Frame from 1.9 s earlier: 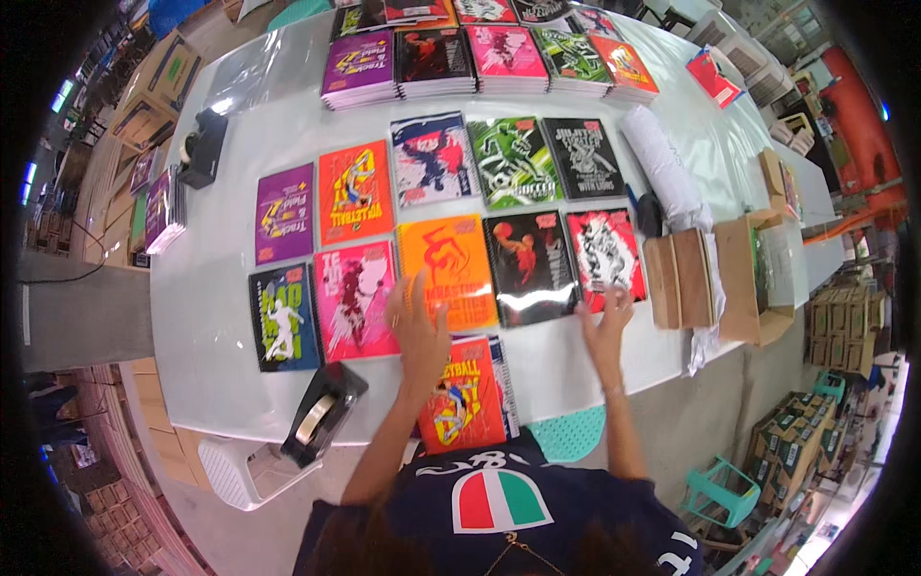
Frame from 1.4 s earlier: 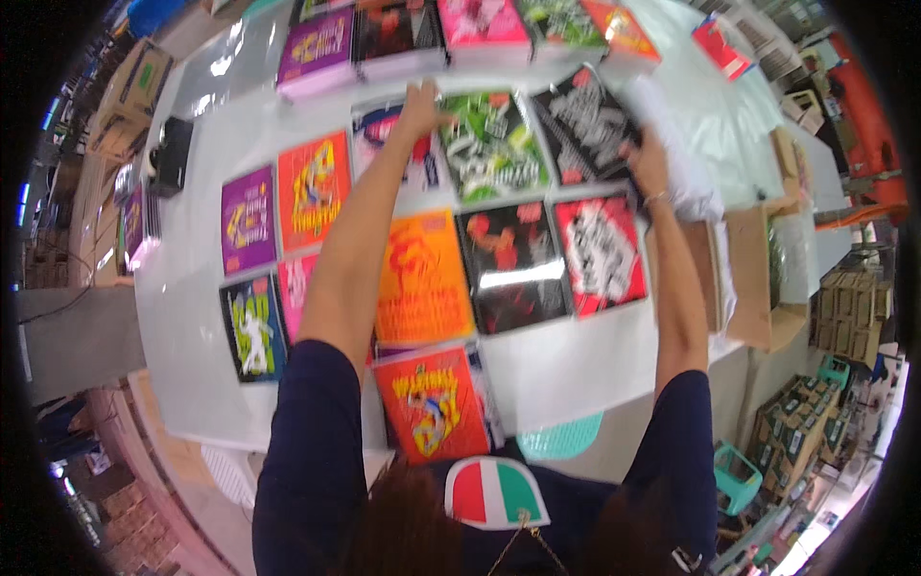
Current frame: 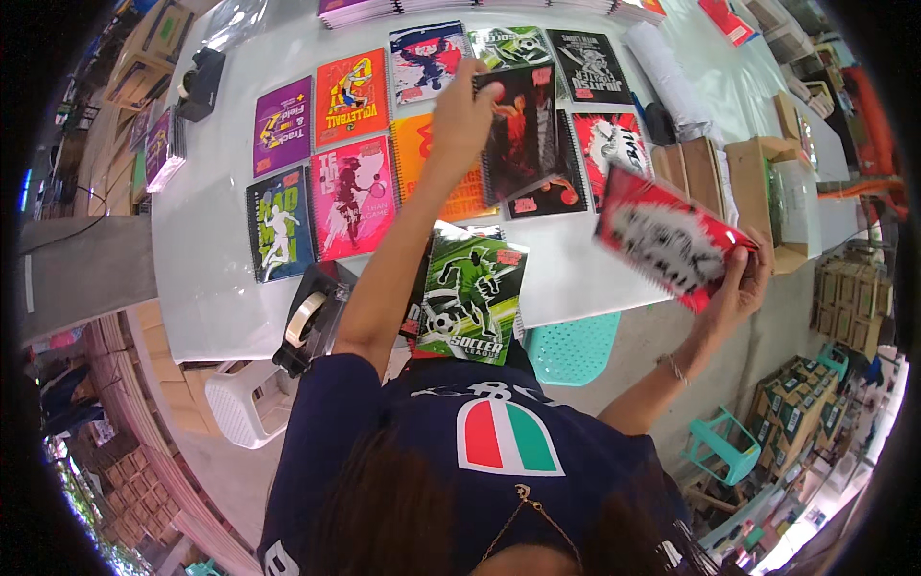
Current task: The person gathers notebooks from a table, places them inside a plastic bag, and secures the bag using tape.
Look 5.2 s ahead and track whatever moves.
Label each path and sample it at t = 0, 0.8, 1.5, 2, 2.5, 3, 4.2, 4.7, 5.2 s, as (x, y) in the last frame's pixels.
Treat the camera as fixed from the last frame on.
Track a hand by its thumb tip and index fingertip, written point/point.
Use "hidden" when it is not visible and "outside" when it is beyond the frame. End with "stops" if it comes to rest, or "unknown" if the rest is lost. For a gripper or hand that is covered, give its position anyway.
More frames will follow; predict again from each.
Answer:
red and white notebook: (673, 239) (423, 307) (423, 307) hidden hidden hidden hidden hidden hidden
black basketball notebook: (518, 132) (455, 318) (455, 318) hidden hidden hidden hidden hidden hidden
orange gymnastics notebook: (432, 163) (471, 146) (474, 326) (458, 364) (458, 364) (458, 364) hidden hidden hidden
pink tennis notebook: (354, 197) (370, 190) (359, 170) (498, 290) (476, 267) (459, 316) hidden hidden hidden
dark blue badminton notebook: (281, 225) (281, 225) (281, 225) (281, 225) (268, 218) (490, 256) hidden hidden hidden
stack of assorted spiral notebooks: (463, 300) (463, 300) (463, 300) (477, 302) (469, 283) (475, 284) (188, 304) (201, 280) (207, 292)
left hand: (502, 93)/(485, 75) (407, 158)/(357, 131) (342, 127)/(331, 109) (333, 185)/(295, 162) (264, 206)/(240, 187) (438, 279)/(412, 251) (187, 333)/(162, 281) (188, 313)/(176, 271) (188, 319)/(176, 279)
right hand: (726, 240)/(731, 222) (511, 135)/(519, 121) (536, 278)/(535, 250) (544, 298)/(548, 271) (505, 275)/(531, 243) (505, 287)/(518, 265) (217, 322)/(210, 268) (229, 303)/(232, 272) (239, 306)/(238, 284)

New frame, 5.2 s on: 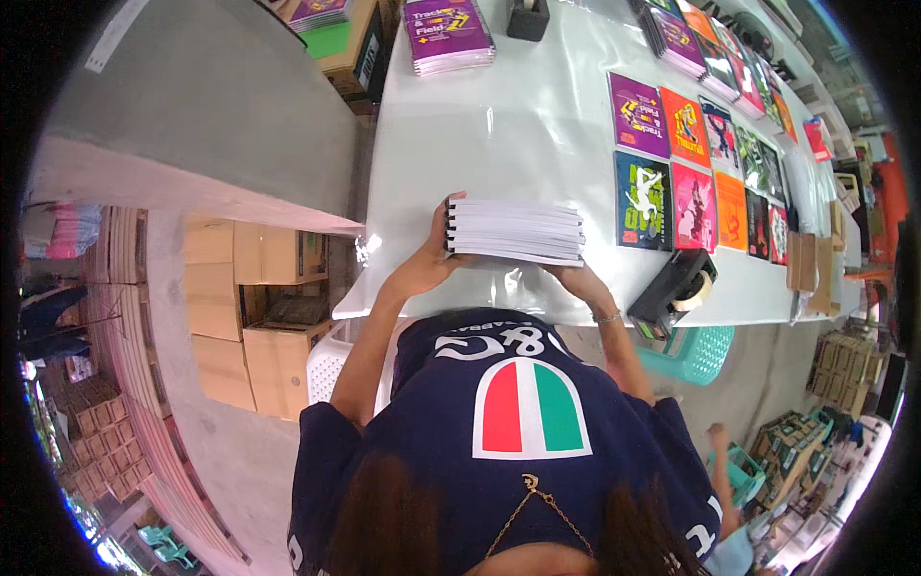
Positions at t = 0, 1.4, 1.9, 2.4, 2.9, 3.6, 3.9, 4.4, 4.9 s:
stack of assorted spiral notebooks: (515, 233) (506, 220) (494, 194) stops
left hand: (475, 259)/(457, 198) (465, 242)/(443, 192) (461, 188)/(457, 179) (457, 189)/(455, 175) (398, 200)/(380, 192) (370, 225)/(363, 214) (384, 240)/(375, 238) (395, 272)/(393, 271) (384, 268)/(364, 244)
right hand: (540, 263)/(536, 238) (537, 254)/(542, 219) (533, 208)/(524, 203) (526, 211)/(525, 206) (581, 229)/(600, 223) (619, 244)/(621, 243) (619, 249)/(622, 247) (602, 271)/(617, 258) (607, 279)/(611, 251)

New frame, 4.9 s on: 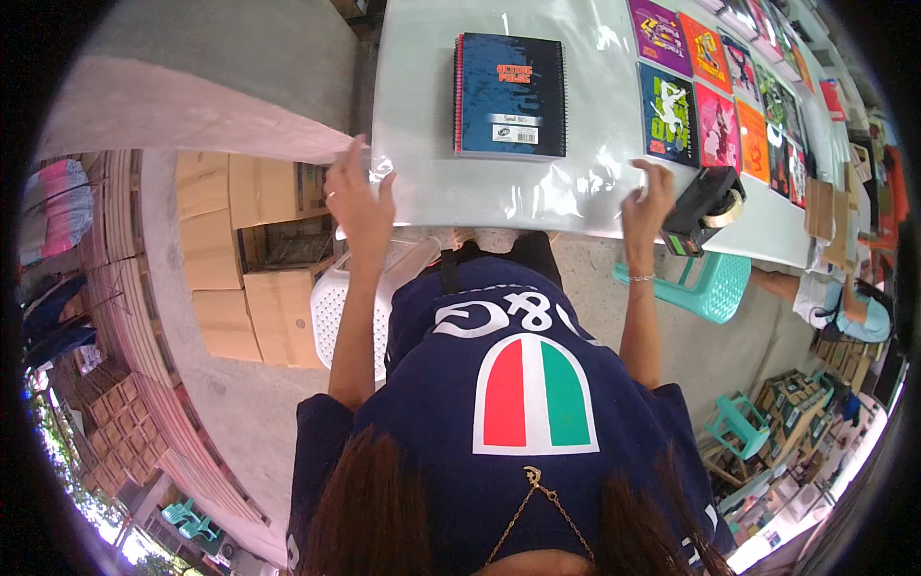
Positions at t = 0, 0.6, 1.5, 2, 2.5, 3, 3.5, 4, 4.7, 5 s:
clear plastic wrap: (509, 115) (509, 115) (509, 118) (516, 122) (497, 113) (505, 102) (502, 105) (511, 113) (510, 98) (512, 94)
left hand: (392, 176)/(369, 150) (447, 174)/(448, 143) (376, 177)/(368, 178) (364, 176)/(351, 171) (371, 176)/(378, 173) (365, 176)/(374, 162) (362, 180)/(374, 177) (386, 154)/(380, 148) (415, 80)/(422, 70) (426, 78)/(425, 89)
right hand: (635, 188)/(639, 158) (562, 168)/(567, 140) (628, 180)/(642, 180) (650, 176)/(654, 178) (569, 241)/(551, 251) (655, 171)/(642, 179) (608, 186)/(584, 181) (627, 157)/(629, 150) (603, 92)/(594, 85) (589, 82)/(591, 92)

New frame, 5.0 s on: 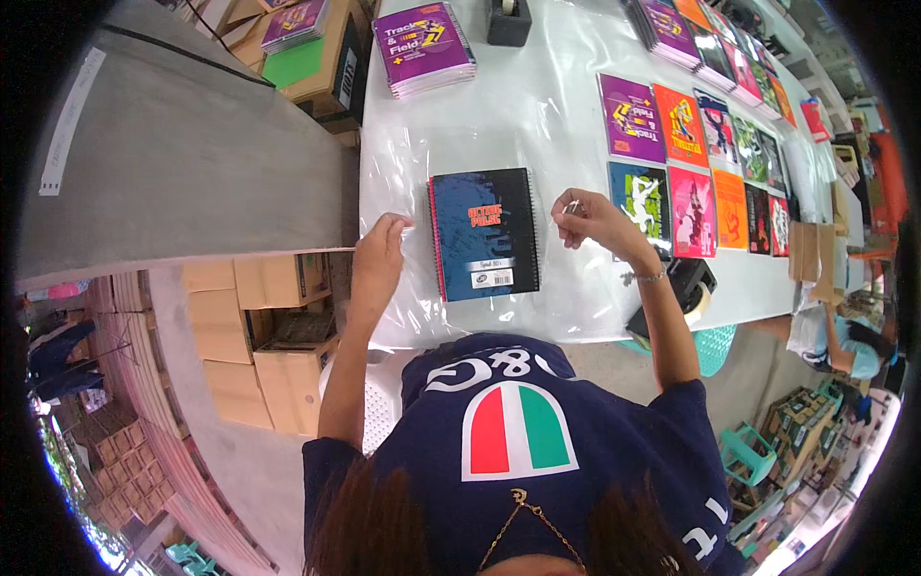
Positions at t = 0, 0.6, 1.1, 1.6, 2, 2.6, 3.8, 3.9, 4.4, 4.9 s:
left hand: (404, 223)/(405, 228) (419, 224)/(417, 232) (481, 222)/(475, 231) (451, 240)/(465, 218) (478, 269)/(479, 200) (499, 272)/(492, 196) unknown
right hand: (555, 215)/(559, 221) (537, 225)/(542, 234) (495, 231)/(493, 233) (492, 226)/(496, 230) (497, 220)/(497, 230) (501, 224)/(495, 229) (669, 333)/(666, 333) (671, 335)/(667, 333) (626, 338)/(621, 341) (466, 218)/(479, 217)

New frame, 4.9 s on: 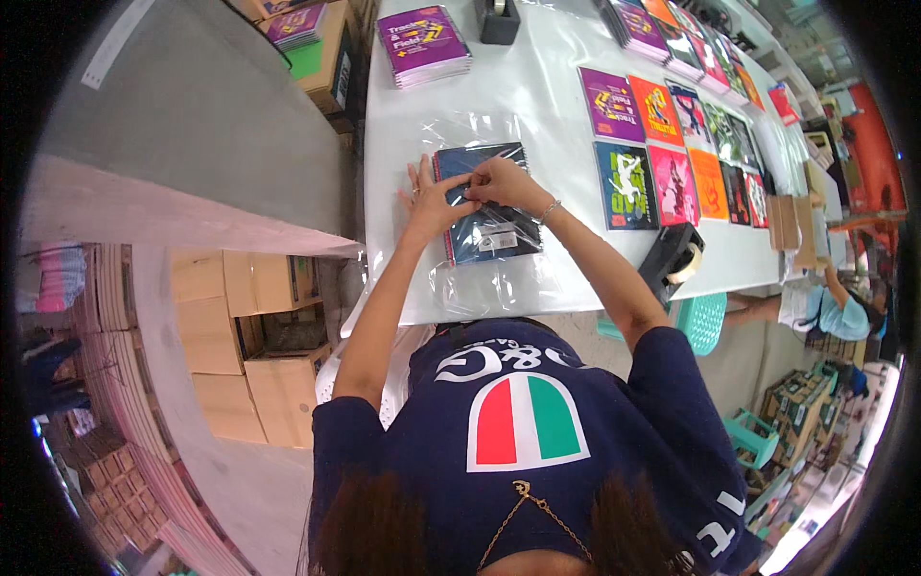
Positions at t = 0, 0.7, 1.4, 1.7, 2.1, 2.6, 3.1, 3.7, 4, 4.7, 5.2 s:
stack of assorted spiral notebooks: (488, 203) (488, 200) (504, 202) (523, 202) (508, 199) (509, 203) (511, 204) stops
clear plastic wrap: (486, 209) (488, 205) (503, 202) (523, 202) (508, 199) (509, 200) (510, 198) (517, 204) stops
left hand: (478, 211)/(468, 177) (456, 176)/(434, 169) (468, 227)/(433, 156) (483, 252)/(477, 206) (498, 234)/(448, 183) (491, 215)/(487, 196) (492, 190)/(497, 170) (487, 214)/(518, 191) (490, 212)/(522, 192) (497, 211)/(526, 190) (500, 214)/(526, 191)
right hand: (469, 192)/(480, 192) (509, 163)/(522, 159) (538, 230)/(561, 163) (607, 199)/(618, 189) (544, 233)/(564, 184) (537, 208)/(536, 189) (539, 194)/(522, 169) (605, 239)/(625, 219) (670, 290)/(665, 291) (621, 301)/(615, 305) (513, 216)/(514, 229)

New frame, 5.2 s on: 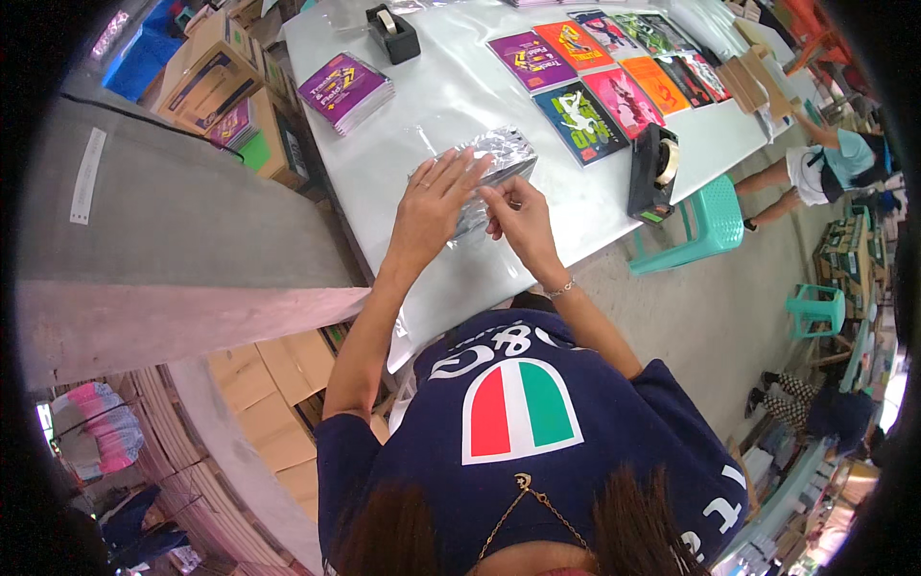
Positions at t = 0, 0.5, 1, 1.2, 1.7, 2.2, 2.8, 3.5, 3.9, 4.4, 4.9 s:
stack of assorted spiral notebooks: (482, 177) (481, 173) (466, 174) (462, 138) (472, 182) (476, 172) (476, 172) (476, 172) (476, 172) (473, 182) (475, 180)
clear plastic wrap: (482, 177) (481, 174) (466, 174) (462, 138) (472, 182) (477, 169) stops
left hand: (472, 193)/(483, 161) (487, 176)/(471, 140) (502, 173)/(478, 91) (428, 205)/(382, 148) (463, 216)/(423, 168) (456, 207)/(445, 181) (465, 205)/(445, 181) (439, 204)/(416, 197) (432, 239)/(371, 204) (466, 210)/(454, 186) (464, 187)/(447, 183)
right hand: (485, 189)/(493, 201) (485, 189)/(491, 202) (454, 221)/(440, 212) (493, 186)/(492, 157) (520, 191)/(519, 123) (539, 160)/(531, 135) (484, 182)/(492, 164) (582, 119)/(569, 77) (578, 125)/(583, 90) (509, 209)/(495, 167) (496, 178)/(493, 165)

